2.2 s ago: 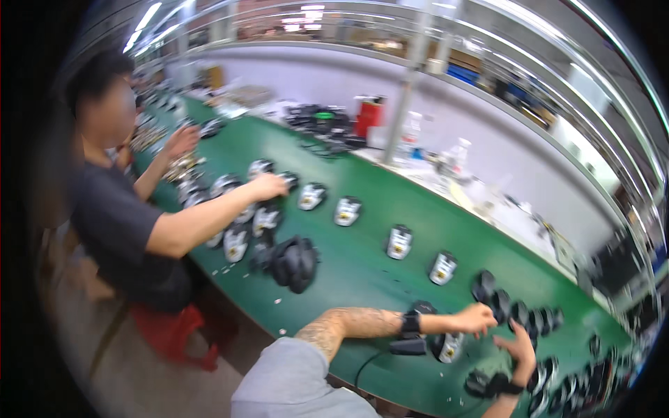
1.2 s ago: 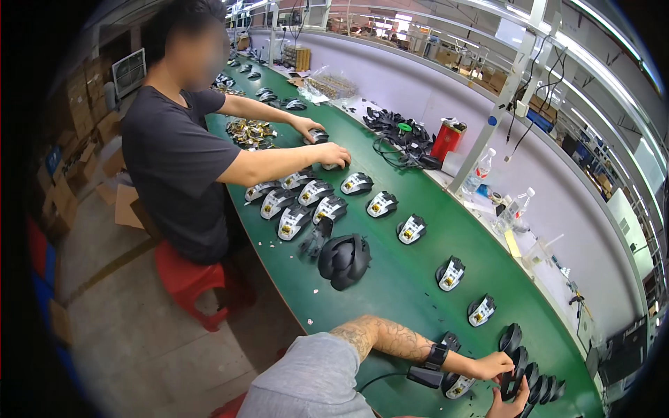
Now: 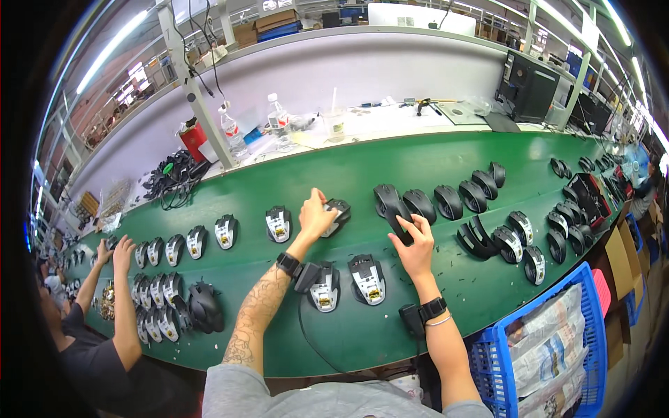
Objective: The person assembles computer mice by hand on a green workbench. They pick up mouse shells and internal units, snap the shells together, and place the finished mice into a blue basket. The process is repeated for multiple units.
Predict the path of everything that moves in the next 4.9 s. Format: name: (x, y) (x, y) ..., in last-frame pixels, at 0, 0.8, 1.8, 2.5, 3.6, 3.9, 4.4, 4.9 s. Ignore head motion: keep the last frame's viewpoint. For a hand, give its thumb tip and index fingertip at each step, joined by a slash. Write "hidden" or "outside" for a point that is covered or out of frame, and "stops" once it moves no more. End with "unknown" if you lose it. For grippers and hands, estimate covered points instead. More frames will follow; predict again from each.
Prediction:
black mouse top shell: (398, 222) (366, 224) (355, 225) (349, 222) (367, 230) (359, 207) (365, 206) (365, 206)
black and silver mouse body: (334, 216) (338, 211) (357, 233) (350, 232) (364, 237) (356, 212) (363, 210) (363, 210)
black mouse top shell: (467, 241) (467, 241) (467, 241) (467, 241) (469, 230) (466, 231) (390, 233) (376, 237)
left hand: (342, 212)/(322, 200) (335, 204)/(344, 205) (374, 235)/(366, 219) (366, 235)/(356, 216) (349, 220)/(358, 225) (347, 198)/(338, 192) (380, 215)/(386, 227) (367, 218)/(376, 230)
right hand: (395, 236)/(402, 218) (373, 244)/(391, 217) (371, 251)/(384, 223) (389, 236)/(382, 242) (465, 239)/(470, 224) (462, 235)/(462, 221) (390, 235)/(399, 215) (375, 257)/(383, 224)

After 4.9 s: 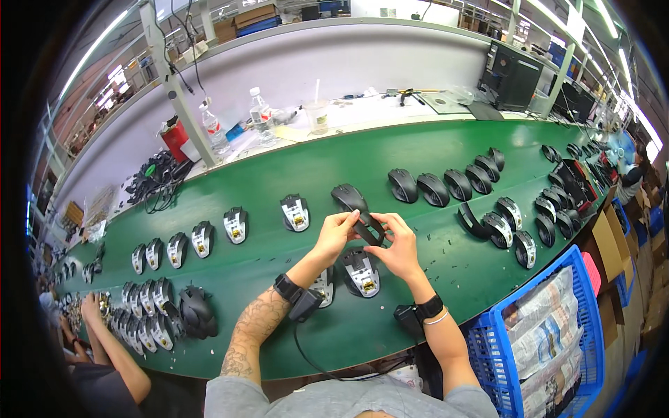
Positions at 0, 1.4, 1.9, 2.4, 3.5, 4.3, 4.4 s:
black mouse top shell: (368, 229) (353, 226) (349, 228) (343, 222) (344, 224) (356, 218) (358, 218)
black and silver mouse body: (295, 212) (347, 232) (346, 232) (341, 228) (341, 231) (354, 225) (356, 224)
left hand: (356, 210)/(365, 221) (332, 211)/(349, 212) (363, 236)/(345, 213) (348, 228)/(332, 208) (340, 221)/(334, 214) (320, 203)/(348, 229) (323, 204)/(350, 232)
right hand: (366, 249)/(373, 215) (351, 246)/(370, 219) (354, 247)/(364, 218) (374, 228)/(365, 236) (358, 235)/(356, 243) (365, 233)/(364, 224) (368, 229)/(364, 225)

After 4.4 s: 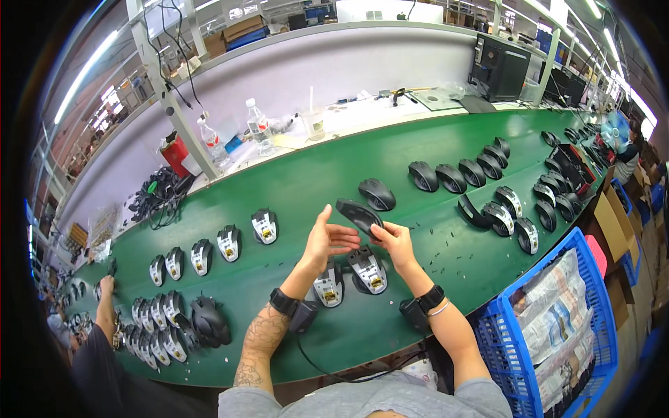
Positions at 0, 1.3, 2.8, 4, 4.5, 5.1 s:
black mouse top shell: (473, 213) (471, 205) (461, 206) (467, 214) (395, 233) (396, 237)
left hand: (326, 206)/(354, 232) (500, 348)/(519, 379) (463, 362)/(486, 411) (349, 314)/(374, 370) (376, 249)/(378, 243) (379, 232)/(390, 244)
right hand: (371, 228)/(367, 224) (464, 210)/(475, 191) (457, 217)/(466, 198) (458, 220)/(470, 199) (394, 250)/(399, 214) (398, 256)/(399, 219)

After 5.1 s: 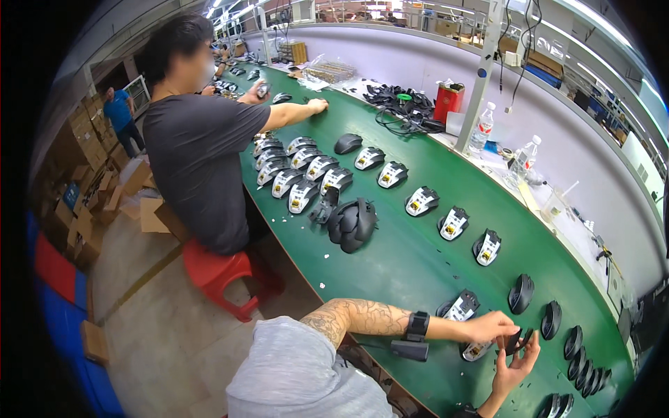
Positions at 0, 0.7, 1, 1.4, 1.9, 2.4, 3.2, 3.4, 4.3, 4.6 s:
black mouse top shell: (517, 341) (527, 341) (530, 335) (526, 323) (472, 289) (460, 283) (462, 283) (462, 285) (474, 290) (475, 290)
black and silver mouse body: (486, 247) (506, 251) (493, 272) (478, 289) (474, 290) (463, 286) (462, 288) (462, 290) (471, 294) (472, 294)
left hand: (518, 326)/(509, 339) (494, 264)/(493, 234) (490, 263)/(494, 266) (470, 283)/(477, 282) (466, 276)/(475, 275) (467, 296)/(469, 274) (469, 286)/(472, 276) (468, 282)/(473, 279) (472, 298)/(461, 313) (470, 297)/(461, 311)
right hand: (501, 352)/(532, 333) (520, 345)/(535, 337) (518, 345)/(541, 332) (511, 331)/(541, 320) (460, 309)/(492, 292) (461, 306)/(485, 291) (474, 302)/(486, 294) (456, 308)/(491, 288) (478, 306)/(487, 298) (476, 306)/(490, 299)

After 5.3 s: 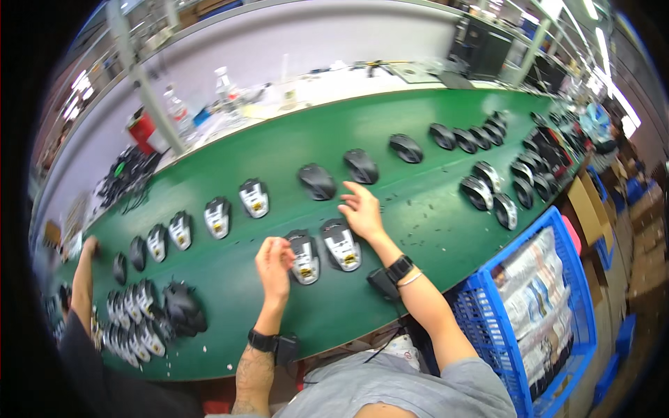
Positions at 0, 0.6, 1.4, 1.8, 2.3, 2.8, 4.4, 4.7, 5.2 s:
stack of black mouse top shells: hidden (576, 360) (557, 355) (559, 351) (566, 365) (545, 379) stops
left hand: (275, 238)/(287, 247) (324, 271)/(319, 265) (418, 309)/(428, 277) (416, 311)/(427, 281) (417, 312)/(425, 282) unknown
right hand: (340, 206)/(345, 186) (518, 285)/(528, 277) (554, 350)/(573, 342) (569, 342)/(573, 337) (591, 350)/(593, 346) (577, 363)/(576, 365) (539, 383)/(557, 359) (538, 383)/(553, 364) (537, 383)/(554, 368)

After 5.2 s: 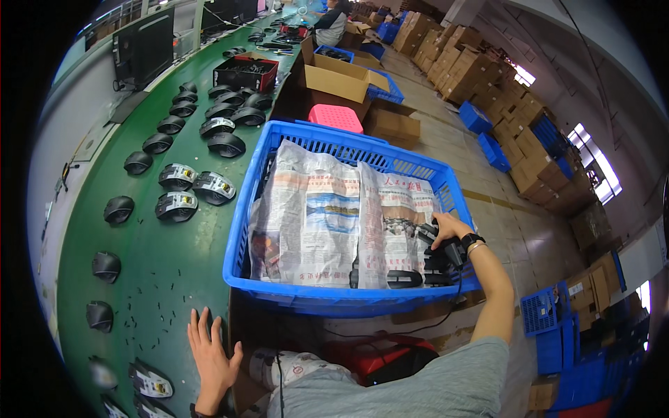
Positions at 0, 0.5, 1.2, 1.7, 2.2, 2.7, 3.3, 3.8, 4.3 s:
stack of black mouse top shells: (432, 242) (434, 257) (433, 269) (433, 268) (437, 264) (403, 199) (167, 273) (160, 271) (160, 271)
right hand: (434, 248)/(433, 221) (437, 267)/(431, 237) (442, 283)/(430, 255) (444, 280)/(433, 261) (448, 278)/(442, 261) (410, 218)/(398, 189) (189, 285)/(143, 269) (203, 286)/(180, 254) (218, 300)/(212, 291)

